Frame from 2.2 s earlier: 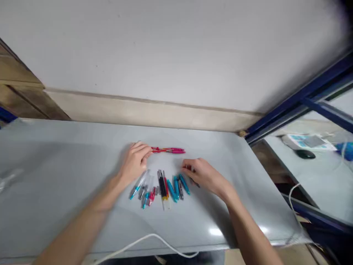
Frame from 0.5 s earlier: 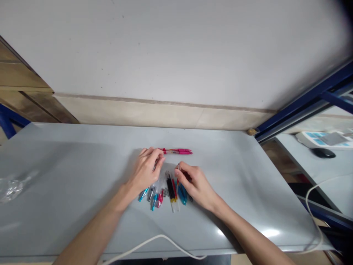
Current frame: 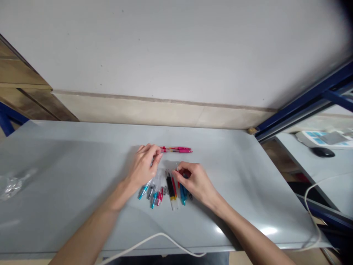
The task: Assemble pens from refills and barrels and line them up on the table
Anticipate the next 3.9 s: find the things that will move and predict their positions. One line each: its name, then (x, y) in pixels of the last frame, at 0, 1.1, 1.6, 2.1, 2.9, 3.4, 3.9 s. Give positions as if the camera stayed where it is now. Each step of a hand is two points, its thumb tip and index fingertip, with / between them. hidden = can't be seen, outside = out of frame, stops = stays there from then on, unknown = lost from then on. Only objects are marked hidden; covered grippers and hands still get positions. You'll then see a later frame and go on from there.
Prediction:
pink pen (grip section): (185, 152) (185, 152) (182, 151) (184, 155) (178, 161) (180, 161) (182, 161)
left hand: (160, 154)/(160, 156) (154, 162)/(148, 167) (157, 154)/(157, 158) (157, 152)/(158, 153) (160, 155)/(160, 163) (158, 159)/(160, 166) (159, 160)/(161, 166)
right hand: (174, 171)/(183, 179) (188, 159)/(188, 167) (186, 152)/(184, 154) (183, 155)/(181, 155) (178, 159)/(173, 159) (179, 159)/(174, 158) (175, 161)/(173, 156)

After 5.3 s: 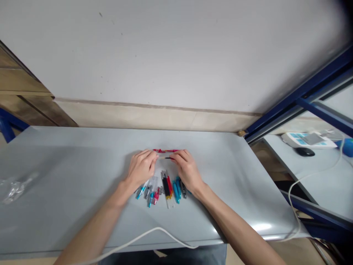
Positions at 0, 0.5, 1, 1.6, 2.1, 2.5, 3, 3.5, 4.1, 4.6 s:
pink pen (grip section): (173, 159) (175, 158) (187, 162) (171, 182) (170, 184) hidden hidden hidden (196, 180) hidden
black ink refill: (167, 158) (171, 157) (156, 147) (159, 150) (161, 150) (163, 149) (163, 148) (163, 148) (164, 149) (173, 157)
left hand: (155, 157)/(156, 162) (157, 160)/(171, 155) (146, 148)/(148, 153) (148, 151)/(151, 155) (150, 151)/(153, 155) (153, 152)/(157, 155) (154, 152)/(156, 156) (154, 152)/(157, 156) (154, 152)/(157, 156) (165, 161)/(169, 161)
right hand: (177, 159)/(166, 158) (174, 159)/(168, 157) (182, 159)/(180, 164) (162, 182)/(163, 187) (161, 185)/(160, 191) (161, 186)/(162, 192) (161, 186)/(162, 192) (162, 183)/(162, 185) (193, 168)/(195, 174) (178, 157)/(174, 154)

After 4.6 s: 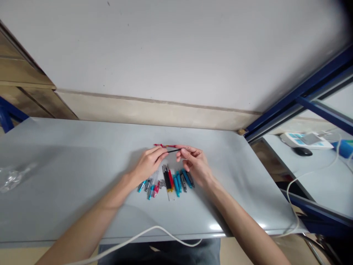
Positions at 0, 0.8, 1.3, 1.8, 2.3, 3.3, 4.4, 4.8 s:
pink pen (grip section): (179, 146) (179, 146) (179, 146) (179, 146) (179, 146) (179, 146) (176, 146) (170, 150)
black ink refill: (174, 151) (174, 172) (175, 175) (173, 177) (173, 181) (173, 181) (173, 178) (173, 178)
clear barrel with pink clip: hidden (152, 153) (153, 154) (145, 163) (141, 169) (137, 178) (137, 178) hidden
left hand: (167, 155)/(170, 155) (158, 149)/(158, 149) (158, 150)/(158, 151) (151, 152)/(152, 152) (149, 153)/(150, 154) (148, 156)/(147, 159) (160, 150)/(163, 142) (155, 151)/(163, 153)
right hand: (180, 150)/(175, 148) (172, 160)/(177, 170) (171, 161)/(176, 169) (174, 160)/(176, 166) (169, 174)/(173, 176) (171, 174)/(173, 173) (176, 147)/(174, 148) (175, 149)/(171, 154)

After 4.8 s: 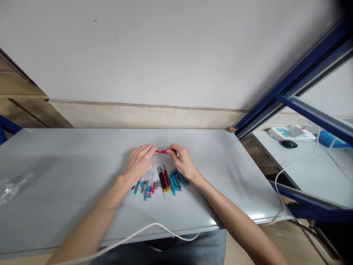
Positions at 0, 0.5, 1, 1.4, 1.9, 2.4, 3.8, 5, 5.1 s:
pink pen (grip section): (164, 152) (161, 156) (164, 153) (162, 154) (162, 156) (161, 158) (164, 158) (167, 152) (166, 152)
left hand: (150, 153)/(157, 154) (147, 160)/(150, 162) (159, 154)/(161, 153) (152, 154)/(151, 160) (153, 157)/(153, 162) (150, 159)/(151, 165) (159, 158)/(158, 160) (153, 154)/(155, 156) (152, 154)/(154, 155)
right hand: (168, 150)/(165, 155) (165, 156)/(160, 158) (165, 154)/(167, 157) (163, 157)/(161, 155) (165, 158)/(164, 157) (166, 159)/(161, 160) (166, 160)/(163, 157) (174, 153)/(164, 154) (172, 153)/(163, 155)

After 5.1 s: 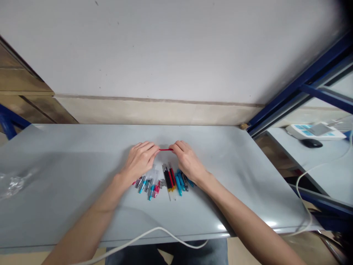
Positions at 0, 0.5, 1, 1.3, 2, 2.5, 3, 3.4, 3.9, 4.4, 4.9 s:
pink pen (grip section): (172, 149) (171, 157) (171, 166) (170, 171) (171, 173) hidden hidden hidden (201, 146) (200, 163) (195, 167)
red ink refill: (164, 149) (156, 143) (160, 145) (160, 145) (161, 146) (161, 147) (162, 146) (162, 146) (161, 143) stops
left hand: (156, 151)/(158, 153) (144, 145)/(148, 149) (149, 147)/(152, 151) stops
right hand: (178, 151)/(169, 152) (190, 144)/(187, 151) (165, 168)/(171, 177) (164, 170)/(163, 172) (162, 175)/(162, 179) (163, 177)/(162, 183) (164, 178)/(162, 186) (167, 175)/(161, 185) (199, 145)/(195, 148) (193, 153)/(194, 158) (190, 154)/(196, 161)

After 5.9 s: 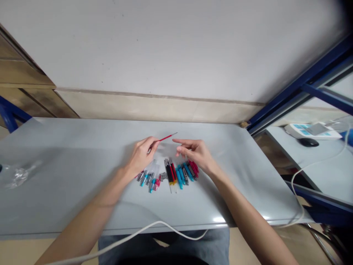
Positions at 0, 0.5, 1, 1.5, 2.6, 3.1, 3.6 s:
red ink refill: (166, 138) (172, 145) (184, 156) (177, 164) (176, 170) stops
left hand: (158, 143)/(159, 146) (164, 149)/(169, 149) (152, 144)/(151, 144) (150, 146)/(151, 146) (150, 145)/(150, 146) (150, 146)/(149, 150) (145, 153)/(140, 156)
right hand: (177, 148)/(172, 140) (178, 144)/(172, 144) (184, 139)/(184, 152) (174, 150)/(180, 160) (170, 158)/(176, 165) (174, 158)/(177, 161) (181, 148)/(181, 156)

